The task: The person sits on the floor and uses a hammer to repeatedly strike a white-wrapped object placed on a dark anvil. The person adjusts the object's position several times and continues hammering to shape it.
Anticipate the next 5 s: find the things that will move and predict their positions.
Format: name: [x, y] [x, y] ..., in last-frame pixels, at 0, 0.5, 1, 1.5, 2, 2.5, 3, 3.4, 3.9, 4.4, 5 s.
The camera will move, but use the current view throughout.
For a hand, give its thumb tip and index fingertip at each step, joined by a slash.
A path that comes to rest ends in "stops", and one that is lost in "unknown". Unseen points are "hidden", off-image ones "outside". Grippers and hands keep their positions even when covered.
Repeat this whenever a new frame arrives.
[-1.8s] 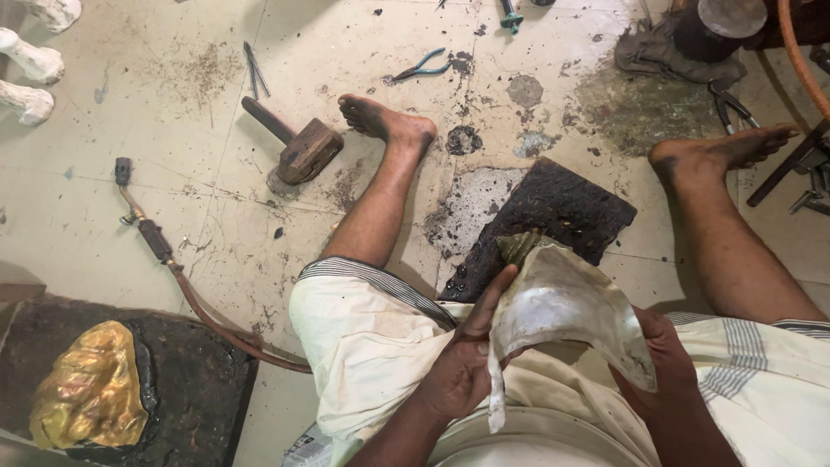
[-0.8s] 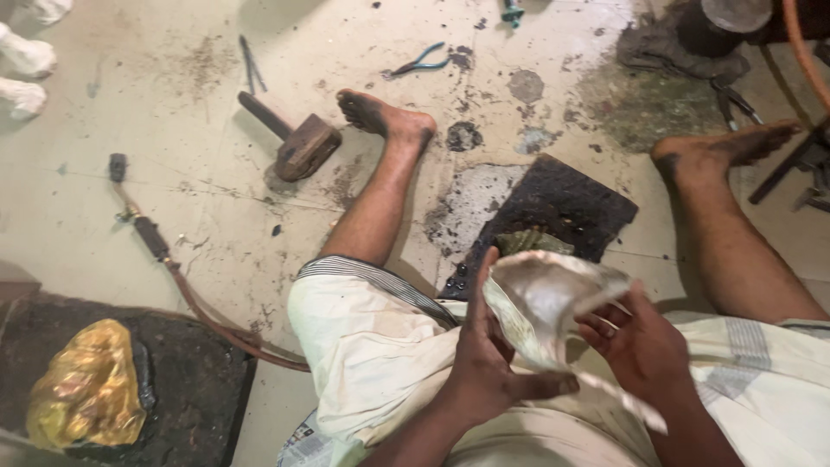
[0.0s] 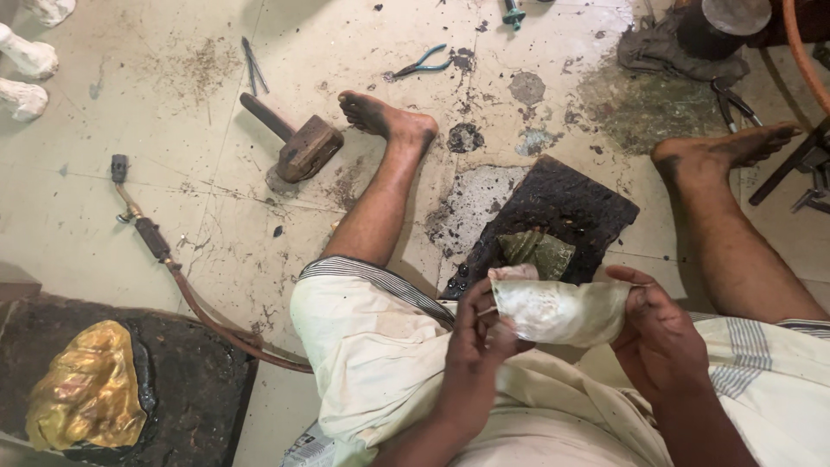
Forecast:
curved silver-white metal sheet: [558, 310] [541, 329] [530, 305] [542, 308] [527, 302] [524, 303] [533, 297] [539, 304] [526, 293] [522, 299] [525, 342]
left hand: [500, 316]/[492, 279] [469, 304]/[515, 274] [469, 300]/[490, 265] [512, 348]/[507, 280] [481, 331]/[497, 282] [460, 274]/[513, 251] [463, 283]/[505, 239] [476, 261]/[541, 259] [454, 270]/[505, 244] [476, 261]/[527, 252] [508, 294]/[539, 288]
right hand: [639, 292]/[612, 275] [599, 273]/[580, 237] [602, 301]/[582, 278] [613, 301]/[596, 279] [603, 313]/[584, 283] [603, 329]/[597, 301] [615, 312]/[600, 288] [640, 306]/[627, 286] [588, 336]/[581, 294] [617, 320]/[626, 269] [640, 324]/[634, 283]

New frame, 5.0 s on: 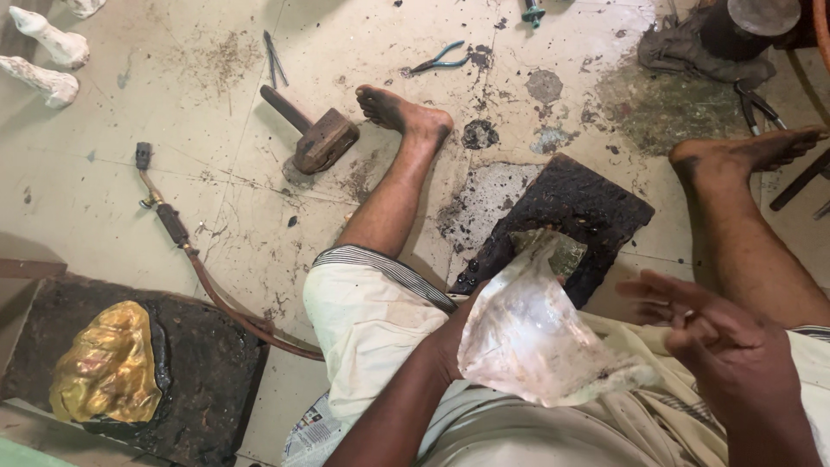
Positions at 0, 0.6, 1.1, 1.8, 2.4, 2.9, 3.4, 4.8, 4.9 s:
curved silver-white metal sheet: [534, 337] [546, 300] [539, 290] [518, 291] [524, 283] [468, 281] [517, 263] [576, 272] [575, 273]
left hand: [518, 290]/[551, 285] [466, 248]/[538, 275] [468, 257]/[520, 258] [455, 257]/[517, 263] [462, 255]/[515, 242] [426, 268]/[426, 229] [503, 238]/[461, 230] [554, 295]/[545, 275] [552, 301]/[544, 273]
right hand: [651, 323]/[647, 283] [633, 289]/[622, 298] [608, 326]/[607, 305] [584, 345]/[585, 319] [605, 330]/[598, 311] [575, 332]/[558, 312] [540, 289]/[556, 252] [632, 276]/[655, 251] [604, 277]/[623, 240]

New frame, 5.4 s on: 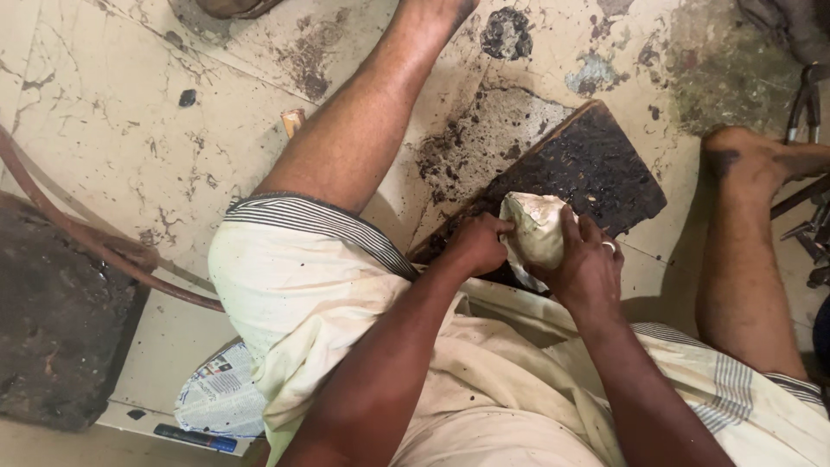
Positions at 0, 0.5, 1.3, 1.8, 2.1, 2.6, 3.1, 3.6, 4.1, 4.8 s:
curved silver-white metal sheet: [534, 231] [529, 229] [567, 210] [605, 244] [612, 244] [623, 247] [620, 254] [627, 263] [624, 262] [631, 256]
left hand: [496, 251]/[511, 227] [506, 246]/[512, 228] [553, 194]/[549, 181] [589, 219]/[600, 180] [593, 229]/[612, 184] [592, 242]/[618, 200] [590, 249]/[618, 212] [590, 257]/[617, 229] [589, 251]/[617, 219] [593, 243]/[610, 210]
right hand: [526, 271]/[570, 209] [516, 255]/[550, 198] [544, 247]/[615, 172] [587, 264]/[626, 188] [586, 273]/[649, 186] [578, 281]/[685, 207] [577, 283]/[679, 216] [580, 287]/[673, 227] [572, 291]/[687, 231] [584, 290]/[724, 232]

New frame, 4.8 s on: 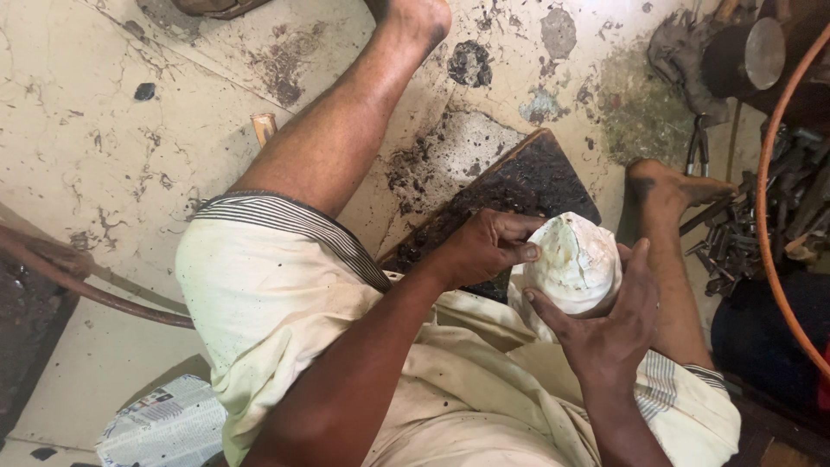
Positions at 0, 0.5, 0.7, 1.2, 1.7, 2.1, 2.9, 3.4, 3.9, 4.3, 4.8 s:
curved silver-white metal sheet: [572, 266] [551, 268] [531, 267] [540, 264] [542, 266] [548, 271] [491, 246] [497, 259] [485, 262] [481, 259] [493, 248]
small black pitch-coated board (anvil): [503, 205] [503, 205] [503, 205] [503, 205] [503, 205] [503, 205] [503, 205] [503, 205] [503, 205] [478, 240] [477, 232]
left hand: [540, 254]/[553, 226] [529, 241]/[546, 227] [524, 237]/[538, 230] [517, 226]/[525, 221] [525, 228]/[536, 224] [529, 234]/[540, 231] [471, 218]/[467, 192] [460, 269]/[490, 217] [445, 277]/[507, 238] [440, 273]/[504, 231] [455, 273]/[520, 223]
right hand: [534, 296]/[646, 243] [536, 287]/[627, 237] [538, 286]/[611, 234] [579, 285]/[580, 255] [578, 284]/[575, 257] [549, 301]/[574, 246] [487, 290]/[521, 220] [486, 307]/[553, 261] [480, 375]/[486, 333] [431, 316]/[441, 321] [454, 304]/[464, 312]

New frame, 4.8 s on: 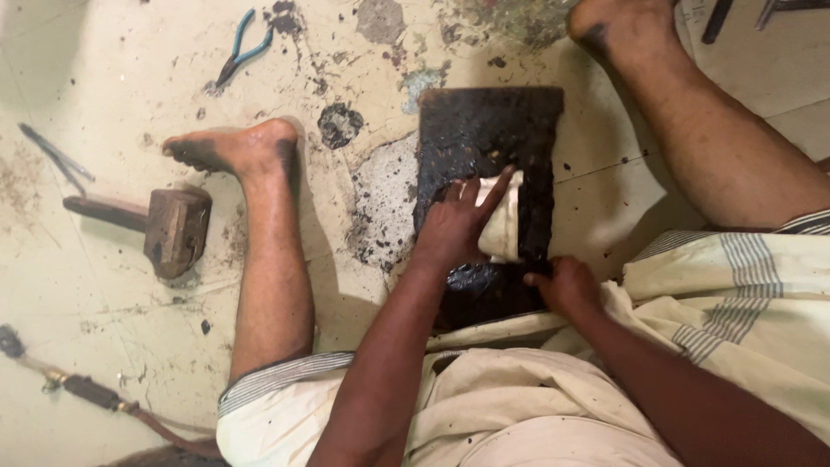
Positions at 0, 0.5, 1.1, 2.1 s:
curved silver-white metal sheet: [499, 218] [480, 202] [461, 234] [437, 207]
small black pitch-coated board (anvil): [486, 208] [487, 197] [453, 229] [444, 204]
left hand: [485, 264]/[504, 176] [510, 252]/[514, 215] [492, 212]/[453, 206] [419, 202]/[402, 194]
right hand: [524, 279]/[545, 276] [514, 296]/[536, 305] [553, 196]/[609, 162] [455, 237]/[459, 190]

